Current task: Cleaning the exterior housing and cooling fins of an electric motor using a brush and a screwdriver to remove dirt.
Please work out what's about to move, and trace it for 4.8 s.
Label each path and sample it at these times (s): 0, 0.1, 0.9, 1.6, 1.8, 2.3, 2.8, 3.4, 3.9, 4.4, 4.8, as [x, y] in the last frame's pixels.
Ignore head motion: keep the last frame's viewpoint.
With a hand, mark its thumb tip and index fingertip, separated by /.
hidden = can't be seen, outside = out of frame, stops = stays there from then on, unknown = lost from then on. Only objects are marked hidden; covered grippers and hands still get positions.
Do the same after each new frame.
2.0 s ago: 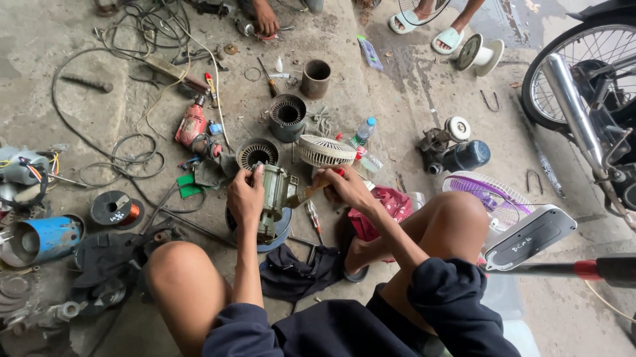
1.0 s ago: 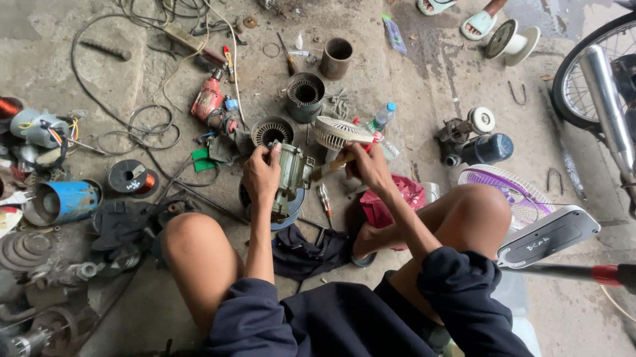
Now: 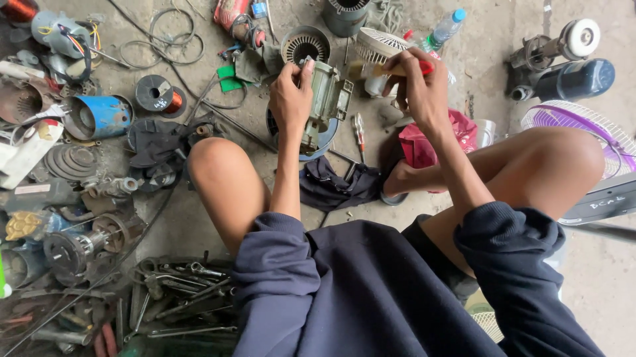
paintbrush with red-tipped wooden handle: [392, 69] [383, 84] [360, 94] [358, 99] [360, 100] [361, 74] [360, 98] [347, 101] [351, 101] [361, 85] [366, 98]
right hand: [404, 60]/[387, 80] [396, 66]/[381, 85] [367, 80]/[356, 98] [373, 72]/[361, 97] [376, 72]/[363, 96] [373, 61]/[360, 76] [369, 71]/[354, 91] [356, 85]/[352, 101] [357, 91]/[355, 108] [367, 76]/[362, 86] [371, 73]/[369, 109]

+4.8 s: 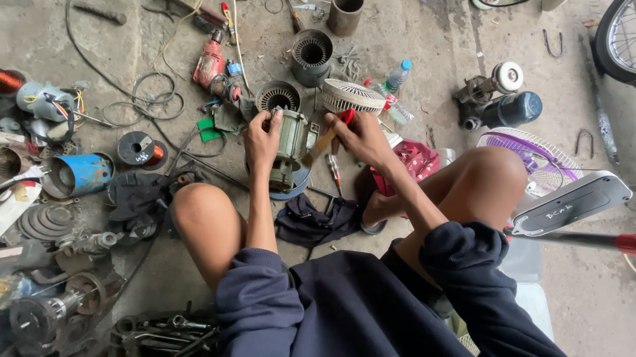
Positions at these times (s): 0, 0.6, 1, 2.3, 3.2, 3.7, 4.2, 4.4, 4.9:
green finned electric pump motor: [290, 142] [290, 143] [287, 139] [274, 142] [265, 142] stops
paintbrush with red-tipped wooden handle: [327, 138] [334, 115] [337, 139] [341, 138] [326, 129] [316, 137] [313, 143] [312, 139] [321, 129]
left hand: [278, 112]/[275, 130] [277, 110]/[274, 128] [273, 109]/[268, 129] [247, 113]/[251, 128] [230, 121]/[239, 134] stops
right hand: [328, 117]/[332, 147] [334, 114]/[336, 123] [343, 120]/[337, 124] [366, 117]/[340, 131] [338, 117]/[326, 124] [325, 122]/[315, 133] [319, 129]/[311, 139] [317, 130]/[309, 138] [328, 120]/[321, 127]

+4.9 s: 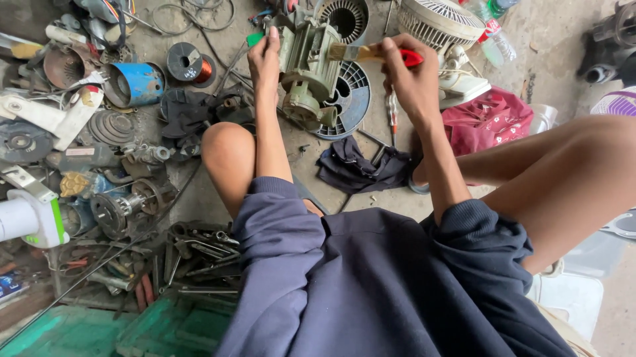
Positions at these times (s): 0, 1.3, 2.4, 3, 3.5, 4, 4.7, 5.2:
green finned electric pump motor: [309, 63] [306, 64] [304, 65] [303, 64] [300, 66] [316, 82] [309, 86] [321, 86]
paintbrush with red-tipped wooden handle: [374, 54] [377, 70] [373, 71] [375, 59] [387, 54] [363, 73] [362, 50] [374, 69]
left hand: [273, 32]/[283, 45] [266, 34]/[278, 45] [265, 38]/[276, 49] [262, 37]/[275, 57] [267, 45]/[268, 55] [287, 47]/[282, 46] [288, 50]/[290, 48] [297, 50]/[291, 38]
right hand: [384, 42]/[375, 50] [387, 49]/[374, 65] [382, 52]/[372, 66] [383, 45]/[373, 56] [391, 34]/[379, 48] [333, 46]/[345, 46] [327, 57]/[358, 46] [348, 64]/[370, 64]

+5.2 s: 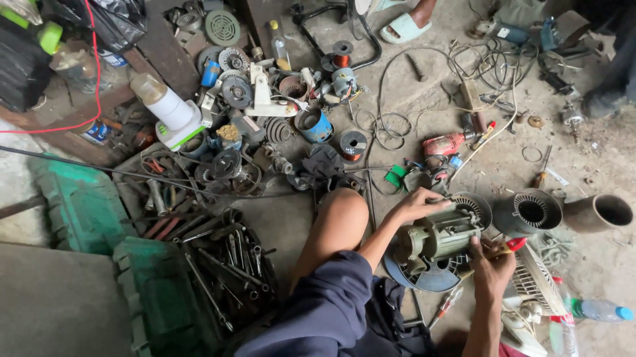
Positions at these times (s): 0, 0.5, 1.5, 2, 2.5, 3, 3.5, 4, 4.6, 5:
green finned electric pump motor: [442, 236] [439, 239] [456, 220] [454, 223] [442, 234] [444, 241] [455, 229] [453, 238] [456, 240] [455, 234]
paintbrush with red-tipped wooden handle: [492, 257] [486, 266] [495, 266] [477, 271] [475, 279] [487, 279] [497, 267] [492, 275] [525, 284] [539, 249]
left hand: [448, 205]/[442, 198] [450, 209]/[444, 210] [431, 197]/[430, 202] [439, 194]/[423, 205] [423, 205]/[407, 215] [414, 225]/[406, 235] [422, 216]/[421, 220] [422, 224]/[424, 226] [427, 226]/[418, 232] [432, 252]/[425, 210]
right hand: [475, 239]/[491, 251] [469, 243]/[483, 257] [485, 234]/[488, 255] [480, 232]/[470, 255] [466, 248]/[463, 268] [475, 251]/[481, 274] [492, 243]/[488, 258] [489, 250]/[478, 262] [537, 264]/[517, 266] [548, 242]/[536, 240]

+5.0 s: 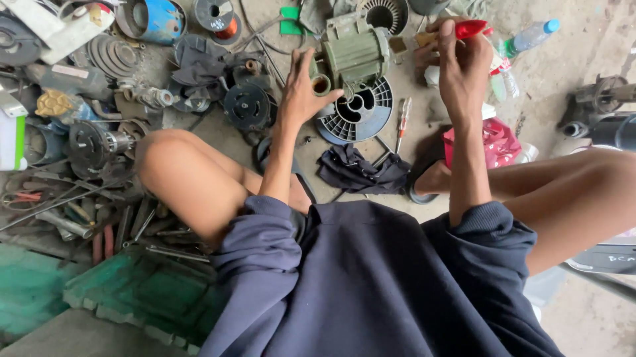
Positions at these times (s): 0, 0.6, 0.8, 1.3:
green finned electric pump motor: [352, 57] [356, 63] [353, 72] [353, 71]
paintbrush with red-tipped wooden handle: [437, 37] [406, 38] [399, 48] [403, 44]
left hand: [339, 92]/[308, 47] [300, 60]/[305, 56] [301, 55]/[308, 62] [305, 56]/[314, 78]
right hand: [445, 21]/[432, 24] [385, 26]/[392, 43] [382, 41]/[388, 51] [388, 37]/[396, 42]

